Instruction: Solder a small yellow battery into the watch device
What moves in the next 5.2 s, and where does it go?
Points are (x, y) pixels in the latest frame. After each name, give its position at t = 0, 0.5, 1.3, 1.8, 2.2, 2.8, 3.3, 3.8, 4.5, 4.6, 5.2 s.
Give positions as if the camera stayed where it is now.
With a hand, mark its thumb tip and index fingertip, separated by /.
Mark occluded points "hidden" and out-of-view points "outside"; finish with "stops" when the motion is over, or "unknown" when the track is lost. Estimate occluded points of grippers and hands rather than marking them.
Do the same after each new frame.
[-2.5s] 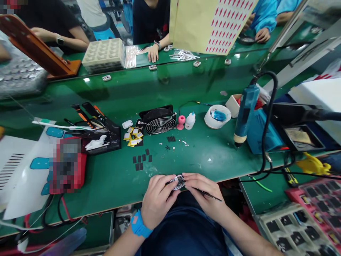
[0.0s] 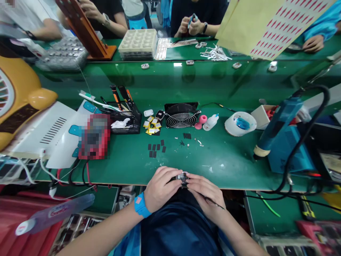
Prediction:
black tweezers: (209, 200) (209, 204) (210, 204) (211, 202) (211, 202) (211, 203) (210, 202) (213, 191) (209, 185) (209, 185) (205, 185)
right hand: (190, 189)/(185, 189) (191, 190)/(185, 190) (190, 190)/(185, 189) (190, 190)/(186, 187) (192, 191)/(186, 186) (191, 191)/(185, 185) (192, 190)/(186, 186) (195, 185)/(190, 184) (192, 185)/(188, 184) stops

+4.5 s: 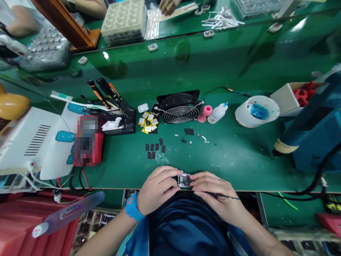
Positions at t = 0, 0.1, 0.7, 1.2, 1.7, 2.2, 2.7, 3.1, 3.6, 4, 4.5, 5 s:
left hand: (179, 186)/(177, 189) (180, 186)/(179, 189) (181, 185)/(183, 186) (187, 186)/(187, 188) (187, 186)/(189, 185) (188, 186)/(189, 185) (187, 187)/(189, 186) (186, 186)/(190, 187) (185, 188)/(189, 185) (185, 184)/(188, 175) (184, 184)/(188, 177) (184, 186)/(186, 188)
right hand: (196, 193)/(190, 194) (195, 193)/(189, 193) (193, 193)/(187, 194) (202, 192)/(199, 191) (201, 193)/(198, 191) (201, 194)/(197, 192) (201, 196)/(195, 196) (204, 197)/(199, 198) (203, 197)/(198, 198) (204, 192)/(197, 193) (202, 193)/(196, 191) (201, 193)/(194, 191)

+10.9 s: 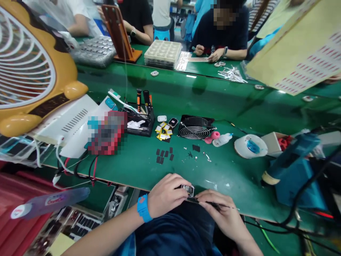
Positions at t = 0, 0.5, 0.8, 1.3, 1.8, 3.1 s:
open watch device: (188, 191) (191, 188) (190, 187) (184, 186) (180, 182) hidden
black tweezers: (211, 203) (216, 198) (215, 172) (223, 178) stops
small yellow battery: hidden hidden (176, 185) (170, 190) (167, 187) hidden
left hand: (187, 194)/(187, 198) (188, 192)/(191, 195) (182, 188)/(178, 187) (177, 186)/(179, 189) (176, 186)/(170, 189) unknown
right hand: (200, 203)/(196, 203) (207, 193)/(199, 196) (210, 176)/(214, 187) (180, 191)/(181, 188) (177, 189)/(179, 187) outside

